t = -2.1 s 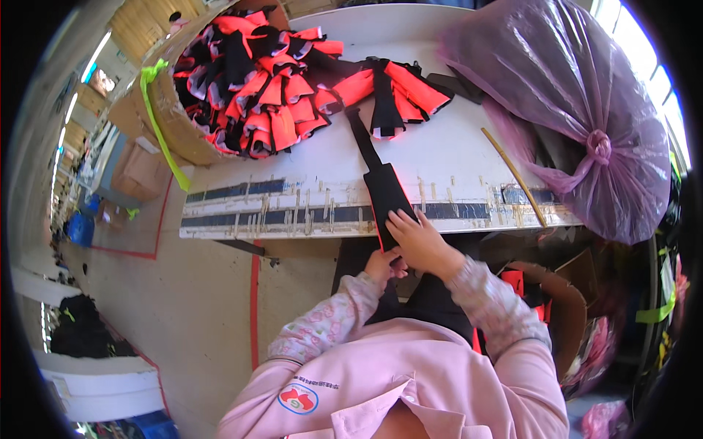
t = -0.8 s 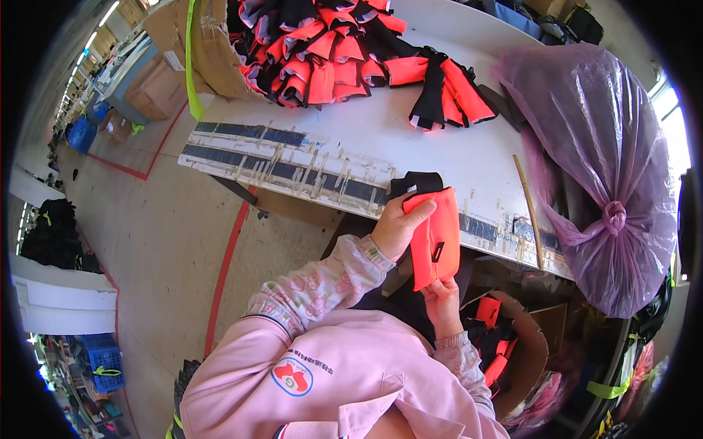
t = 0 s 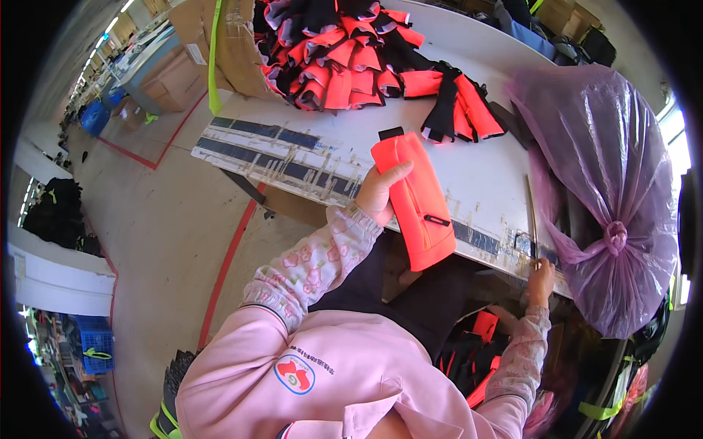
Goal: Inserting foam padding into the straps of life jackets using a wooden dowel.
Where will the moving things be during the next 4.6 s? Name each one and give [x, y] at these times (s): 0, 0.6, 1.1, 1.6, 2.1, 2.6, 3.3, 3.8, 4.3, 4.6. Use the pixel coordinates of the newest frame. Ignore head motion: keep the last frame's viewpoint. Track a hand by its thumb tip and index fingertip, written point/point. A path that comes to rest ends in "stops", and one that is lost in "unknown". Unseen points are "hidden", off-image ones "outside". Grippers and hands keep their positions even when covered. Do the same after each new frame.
orange and black zippered strap pouch: [415, 201] [405, 167] [404, 169] [419, 207] [425, 220] [475, 347] [480, 393] [469, 360] [502, 358] [502, 358]
wooden dowel: [533, 222] [456, 257] [452, 258] [450, 267] [451, 286] [602, 317] [490, 408] [443, 351] [500, 343] [540, 334]
left hand: [410, 164]/[414, 154] [377, 122]/[394, 119] [373, 125]/[391, 121] [424, 169]/[426, 161] [435, 190]/[436, 183] [472, 348]/[495, 335] [415, 204]/[418, 204] [408, 204]/[410, 203] [408, 201]/[410, 200] [423, 202]/[425, 202]
right hand: [542, 270]/[541, 266] [489, 306]/[482, 319] [487, 306]/[480, 318] [466, 293]/[462, 303] [452, 287]/[447, 301] [577, 361]/[561, 365] [468, 422]/[466, 422] [425, 364]/[424, 363] [455, 419]/[460, 416] [502, 383]/[512, 376]

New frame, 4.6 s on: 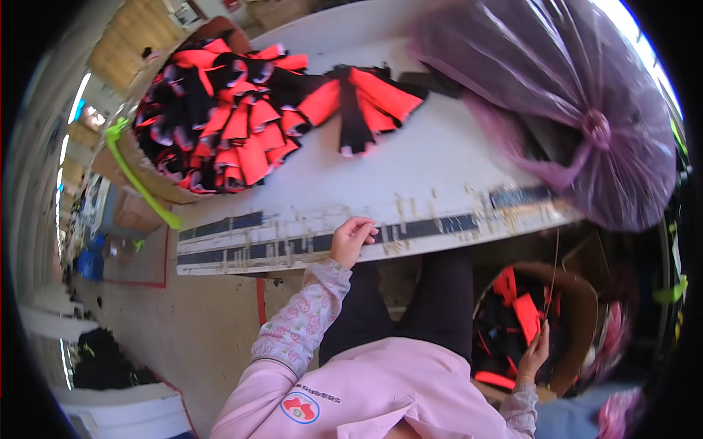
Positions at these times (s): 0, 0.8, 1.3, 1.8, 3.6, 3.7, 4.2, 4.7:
wooden dowel: [554, 274] [504, 145] [510, 151] [508, 152] [493, 150] [505, 169] stops
large cardboard box with green ribbon: [132, 148] [132, 148] [132, 148] [121, 150] [143, 132] [138, 152] [146, 130] [156, 127]
pile of orange and black strap pouches: [220, 119] [220, 119] [213, 120] [222, 127] [260, 128] [260, 128] [266, 134] [279, 130]
left hand: [369, 225]/[373, 223] [189, 112]/[182, 106] [217, 144]/[211, 145] [244, 161]/[246, 156] [131, 203]/[125, 198] [162, 245]/[171, 238] [180, 231]/[189, 218] [190, 211]/[199, 200]
right hand: [542, 334]/[549, 323] [530, 184]/[534, 173] [533, 183]/[537, 174] [530, 182]/[534, 174] [513, 179]/[514, 168] [405, 174]/[394, 165] [220, 229]/[217, 217] [218, 219]/[218, 209]

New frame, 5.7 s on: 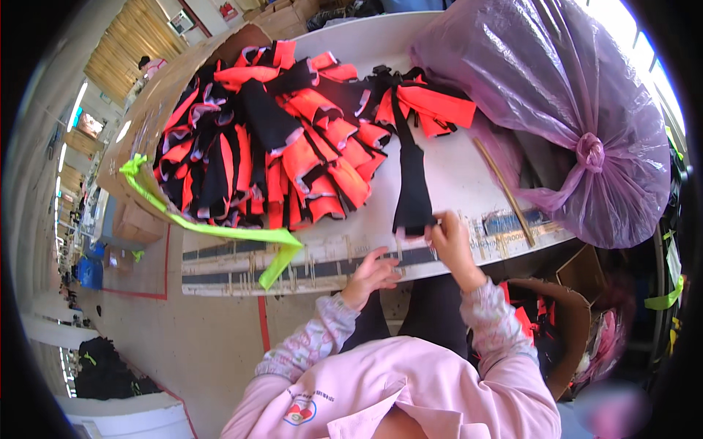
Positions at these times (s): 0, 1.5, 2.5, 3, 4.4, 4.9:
wooden dowel: [505, 191] [505, 191] [505, 191] [509, 188] [428, 302] [436, 300]
orange and black zippered strap pouch: [413, 198] [400, 256] [405, 250] [413, 254] stops
left hand: [388, 267]/[389, 254] [400, 280]/[407, 279] [411, 278]/[419, 275] [416, 277]/[422, 273] [426, 287]/[433, 286] [426, 283]/[435, 286]
right hand: [437, 227]/[436, 221] [420, 279]/[407, 255] [390, 252]/[401, 220] [526, 225]/[532, 206] [431, 312]/[427, 325] [439, 315]/[443, 321]

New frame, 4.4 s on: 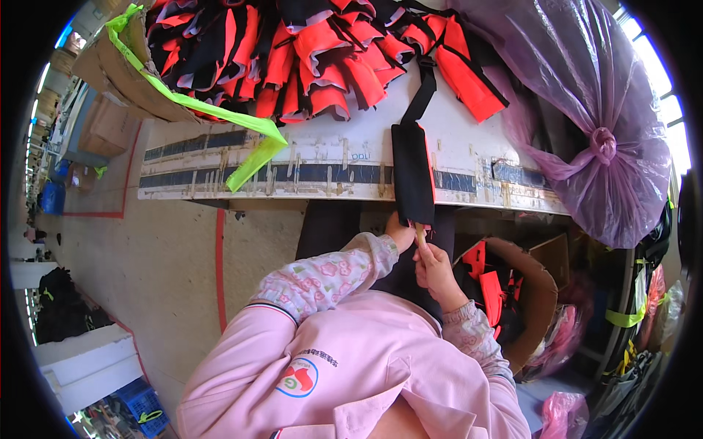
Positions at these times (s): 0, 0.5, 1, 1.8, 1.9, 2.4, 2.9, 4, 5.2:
wooden dowel: [421, 235] [431, 236] [439, 259] [431, 225] [434, 235] [494, 146] [486, 139] stops
orange and black zippered strap pouch: [413, 176] [418, 178] [416, 170] [421, 166] [420, 160] [422, 153] [424, 157] [432, 159] [430, 166]
dark gray foam pad: hidden hidden hidden hidden hidden hidden [550, 123] [443, 249] hidden
left hand: [418, 220]/[426, 220] [421, 214]/[429, 220] [421, 206]/[429, 208] [421, 207]/[426, 209] [423, 200]/[429, 203] [417, 190]/[422, 194] [417, 194]/[422, 199] [420, 190]/[430, 189] [426, 214]/[432, 207]
right hand: [425, 246]/[418, 260] [434, 251]/[435, 259] [442, 304]/[432, 316] [429, 249]/[421, 259] [437, 272]/[434, 280] [531, 181]/[537, 179] [563, 143]/[562, 138] [467, 231]/[464, 216] [425, 221]/[427, 219]

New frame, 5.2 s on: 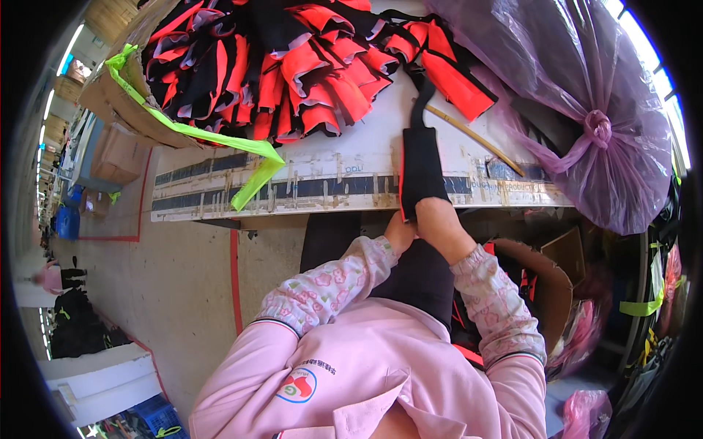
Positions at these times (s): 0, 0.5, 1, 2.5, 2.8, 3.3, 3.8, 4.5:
orange and black zippered strap pouch: [422, 171] [431, 174] [442, 168] [401, 158] [413, 163] [411, 160] [410, 159] [419, 166]
left hand: [423, 220]/[429, 212] [426, 225]/[432, 226] [438, 218]/[440, 212] [427, 199]/[425, 191] [428, 211]/[430, 206] [418, 195]/[427, 210] [422, 205]/[427, 211] [424, 206]/[423, 207]
right hand: [422, 227]/[424, 224] [426, 250]/[429, 248] [441, 255]/[441, 253] [421, 202]/[406, 182] [424, 215]/[416, 189] [421, 220]/[413, 187] [409, 184]/[408, 152] [402, 131]/[408, 107]

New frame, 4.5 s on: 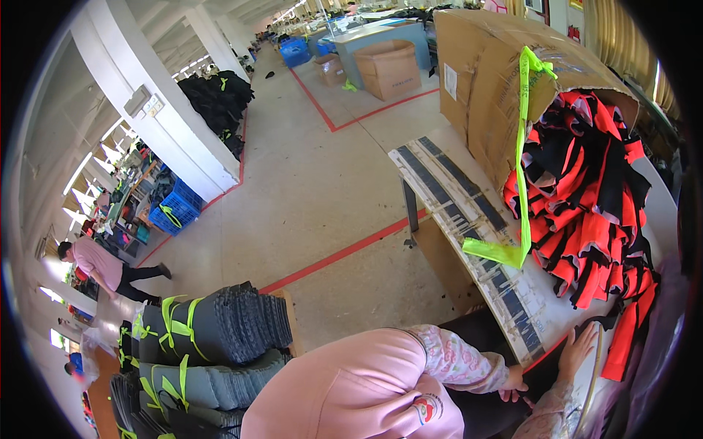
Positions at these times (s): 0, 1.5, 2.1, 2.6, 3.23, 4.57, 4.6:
orange and black zippered strap pouch: [555, 362] [560, 370] [551, 393] [546, 399] stops
left hand: [526, 386]/[524, 385] [557, 382]/[541, 402] [588, 338]/[592, 358] [587, 357]/[590, 363] [583, 380]/[592, 373] [581, 399]/[592, 381] [580, 399]/[591, 382]
right hand: [575, 332]/[594, 322] [553, 405]/[557, 400] [507, 427]/[521, 419] [524, 438]/[535, 423] [514, 432]/[529, 424] [504, 419]/[517, 413] [502, 420]/[516, 414]

